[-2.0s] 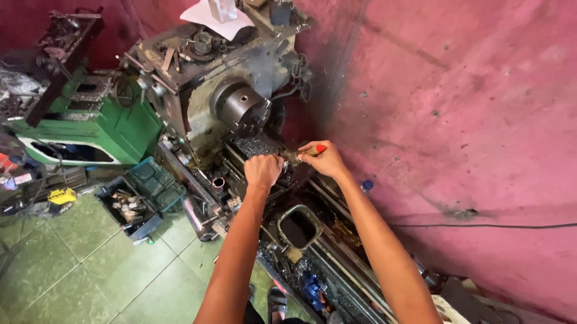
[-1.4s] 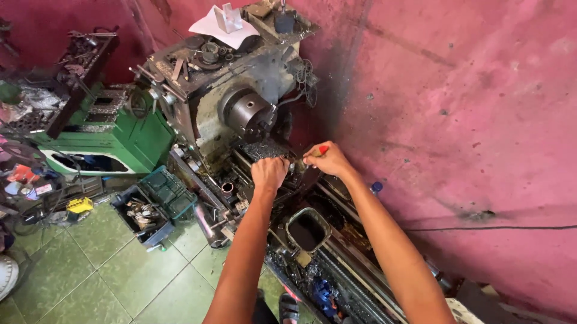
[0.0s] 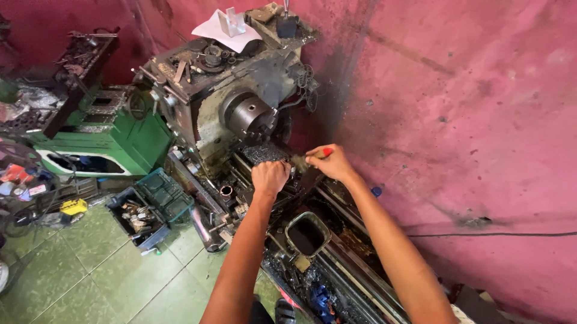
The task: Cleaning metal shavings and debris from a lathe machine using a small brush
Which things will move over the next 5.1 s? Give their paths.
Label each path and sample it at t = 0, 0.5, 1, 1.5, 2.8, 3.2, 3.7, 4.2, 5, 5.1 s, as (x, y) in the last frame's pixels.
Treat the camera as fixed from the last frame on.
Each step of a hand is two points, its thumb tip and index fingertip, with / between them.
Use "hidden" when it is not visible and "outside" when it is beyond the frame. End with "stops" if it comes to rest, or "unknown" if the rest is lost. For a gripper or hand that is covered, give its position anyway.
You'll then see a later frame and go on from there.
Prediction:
small paintbrush with red-tipped handle: (313, 157) (325, 168) (331, 173) (329, 184) (322, 202) (325, 200) (342, 186) (340, 183) (330, 193) (327, 207)
right hand: (307, 160)/(306, 154) (319, 168)/(321, 163) (326, 173)/(329, 168) (322, 183)/(323, 179) (317, 203)/(314, 197) (319, 197)/(320, 192) (339, 184)/(340, 180) (338, 182)/(340, 178) (324, 195)/(324, 189) (323, 210)/(323, 204)

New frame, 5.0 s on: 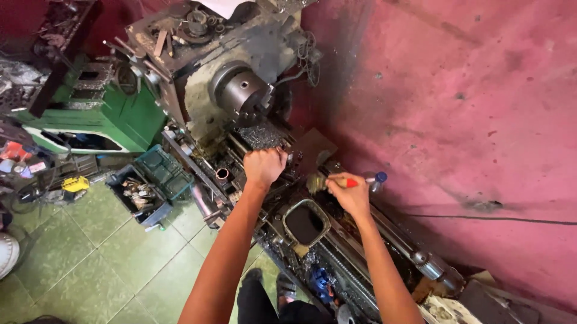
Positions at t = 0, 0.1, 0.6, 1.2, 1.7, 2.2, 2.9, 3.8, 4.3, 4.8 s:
small paintbrush with red-tipped handle: (332, 183) (327, 199) (314, 222) (316, 219) (324, 212) (335, 209) (337, 208) (335, 232) (344, 227) (348, 213)
left hand: (280, 151)/(274, 160) (280, 150)/(272, 159) (280, 151)/(274, 160) (292, 173)/(277, 158) (320, 247)/(288, 200) stops
right hand: (325, 185)/(325, 178) (323, 202)/(323, 195) (308, 224)/(310, 219) (307, 220)/(309, 217) (319, 216)/(321, 210) (334, 212)/(335, 205) (339, 210)/(338, 204) (340, 240)/(332, 236) (344, 236)/(340, 229) (348, 214)/(348, 208)

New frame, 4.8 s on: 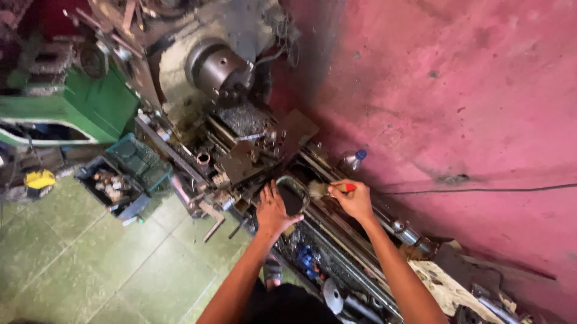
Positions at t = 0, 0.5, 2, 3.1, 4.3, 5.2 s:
small paintbrush with red-tipped handle: (331, 189) (326, 195) (312, 147) (305, 156) (308, 154) (311, 144)
left hand: (305, 219)/(271, 182) (303, 220)/(270, 181) (280, 128)/(268, 128) (282, 130)/(266, 124) stops
right hand: (330, 189)/(330, 184) (323, 195)/(326, 190) (303, 150)/(302, 143) (296, 158)/(296, 153) (301, 155)/(300, 150) (303, 146)/(305, 140)

